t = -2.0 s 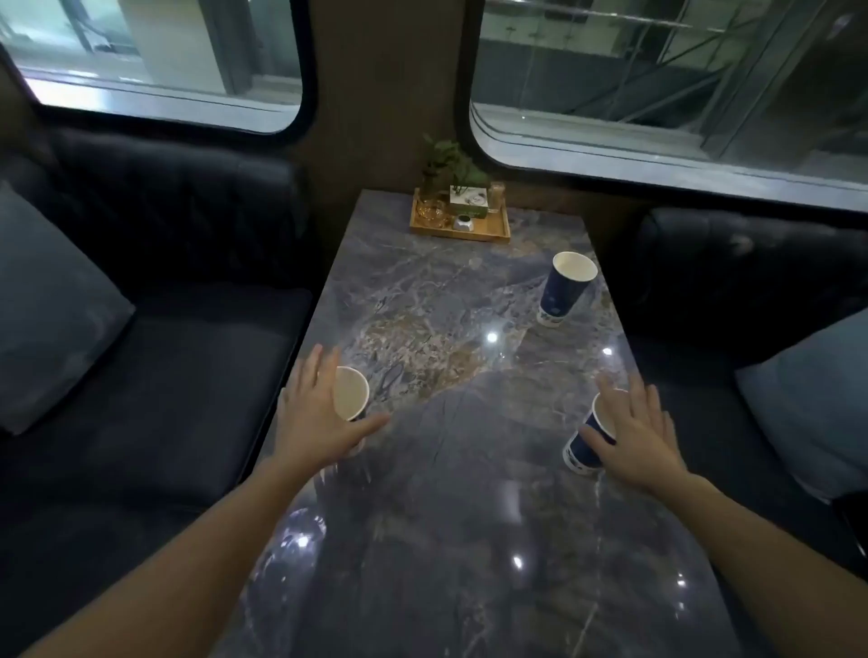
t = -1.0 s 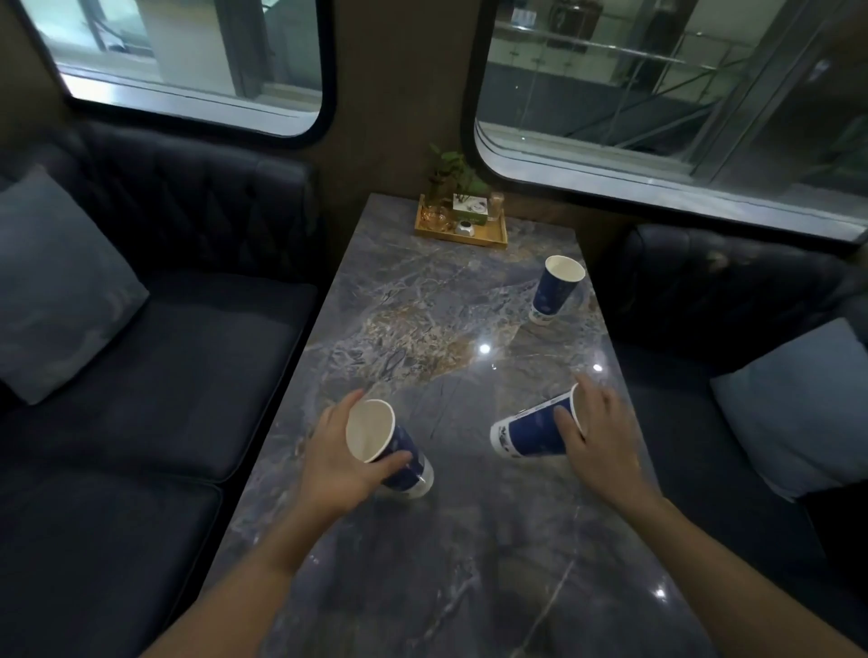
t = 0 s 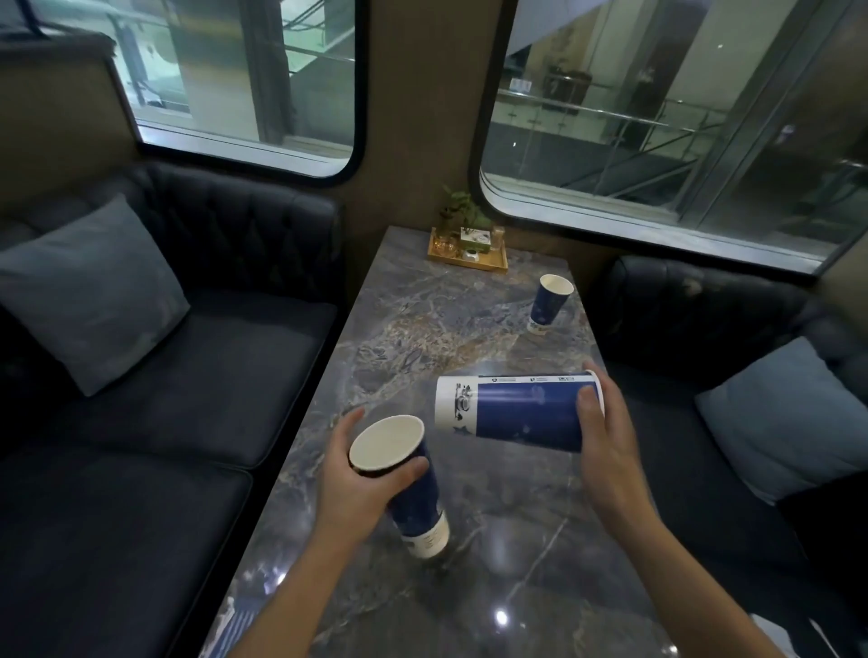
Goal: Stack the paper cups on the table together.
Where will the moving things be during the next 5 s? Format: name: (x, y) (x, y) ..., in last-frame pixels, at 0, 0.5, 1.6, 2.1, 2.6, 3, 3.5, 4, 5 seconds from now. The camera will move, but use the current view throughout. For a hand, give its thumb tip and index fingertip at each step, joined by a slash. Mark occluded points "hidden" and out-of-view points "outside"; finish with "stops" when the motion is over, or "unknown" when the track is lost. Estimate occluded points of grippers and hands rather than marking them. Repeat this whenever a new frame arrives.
blue paper cup: (406, 486) (399, 487) (439, 479) (450, 477) (475, 423) (474, 382) (466, 337) (449, 356) (455, 411)
blue paper cup: (519, 410) (474, 412) (461, 449) (470, 443) (504, 382) (493, 351) (486, 321) (464, 344) (481, 382)
blue paper cup: (549, 303) (549, 303) (549, 303) (549, 303) (549, 303) (549, 303) (549, 303) (546, 299) (560, 321)
left hand: (426, 468)/(372, 408) (450, 484)/(417, 423) (490, 492)/(479, 429) (496, 489)/(488, 431) (509, 460)/(485, 400) (498, 407)/(480, 367) (481, 358)/(468, 324) (464, 378)/(450, 341) (477, 442)/(453, 403)
right hand: (588, 388)/(586, 360) (519, 383)/(525, 344) (455, 451)/(443, 404) (468, 448)/(452, 403) (499, 379)/(490, 360) (497, 343)/(484, 334) (537, 315)/(539, 306) (547, 305)/(546, 300) (587, 324)/(585, 314)

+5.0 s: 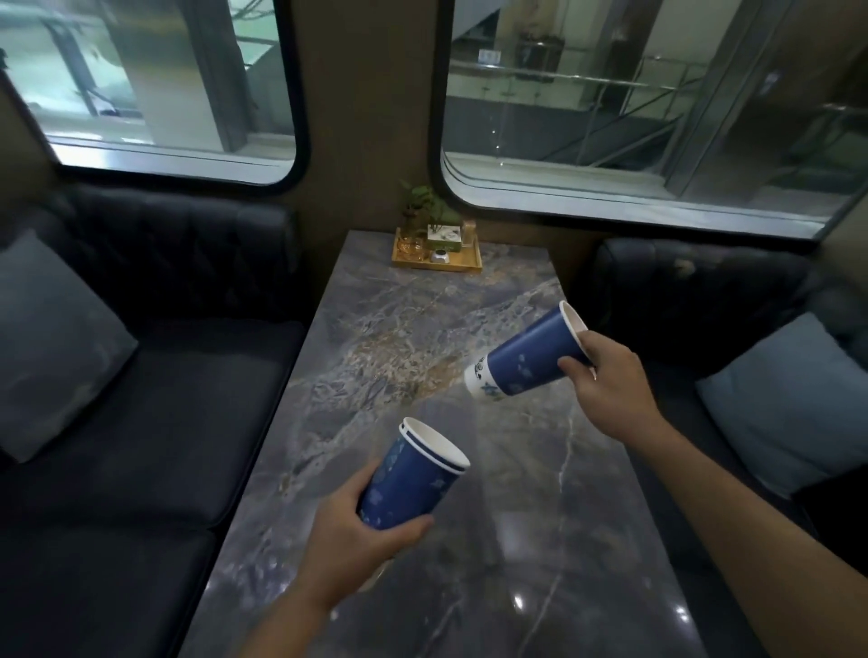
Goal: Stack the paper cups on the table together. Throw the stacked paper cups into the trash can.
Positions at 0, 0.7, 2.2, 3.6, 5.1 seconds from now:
blue paper cup: (404, 488) outside outside hidden hidden
blue paper cup: (435, 444) (437, 578) hidden hidden hidden
blue paper cup: (528, 355) (554, 580) outside hidden hidden
left hand: (430, 533)/(403, 475) outside/(408, 611) outside unknown
right hand: (560, 361)/(557, 347) (626, 621)/(617, 614) outside unknown

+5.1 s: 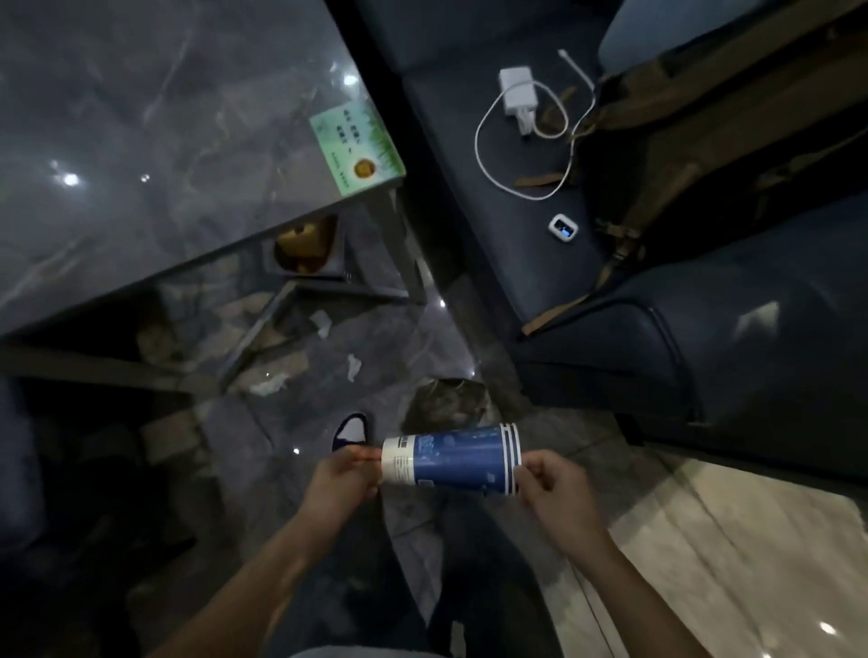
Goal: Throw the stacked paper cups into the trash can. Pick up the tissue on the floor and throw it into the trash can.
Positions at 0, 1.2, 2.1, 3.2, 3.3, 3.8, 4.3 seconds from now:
blue paper cup: (448, 459) (441, 408) (462, 413) (465, 405) stops
blue paper cup: (515, 456) (470, 404) stops
small twisted white tissue: (353, 366) (353, 366) (353, 366) (353, 366) (353, 366) (353, 366) (332, 345)
left hand: (376, 477)/(388, 467) (407, 416)/(407, 409) (403, 414)/(408, 402) (306, 417)/(307, 406) (297, 421)/(295, 407) (287, 401)/(283, 387) (291, 398)/(281, 380)
right hand: (516, 474)/(510, 472) (470, 412)/(467, 410) (461, 419)/(463, 417) (354, 391)/(354, 381) (347, 395)/(349, 383) (342, 387)/(341, 367) (331, 360)/(329, 340)

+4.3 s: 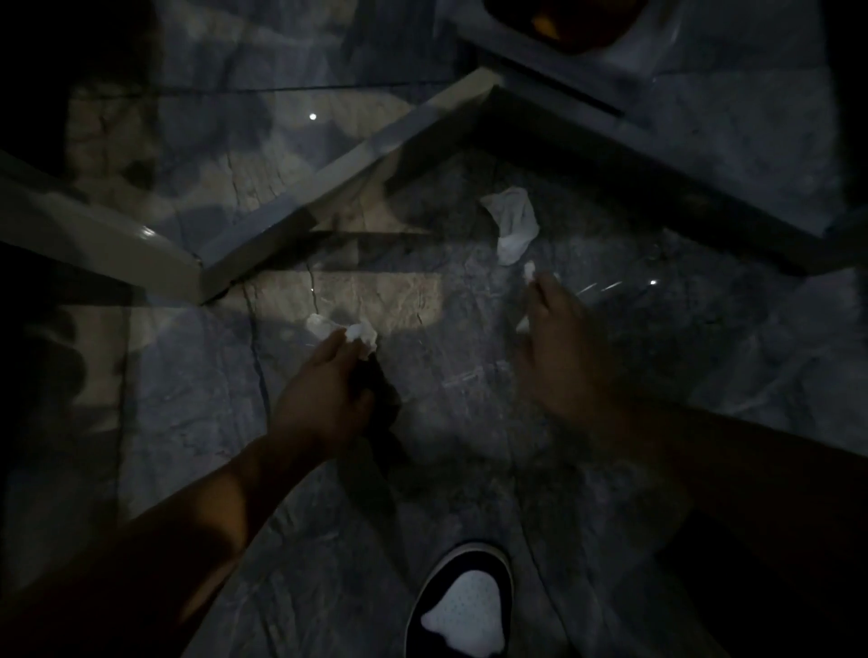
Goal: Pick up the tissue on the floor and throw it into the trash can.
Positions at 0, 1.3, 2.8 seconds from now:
crumpled white tissue: (343, 332) outside outside
small twisted white tissue: (529, 292) (792, 466) outside
folded white tissue: (511, 222) (834, 392) outside
left hand: (369, 390)/(359, 329) outside outside
right hand: (519, 334)/(530, 276) outside/(822, 488) outside

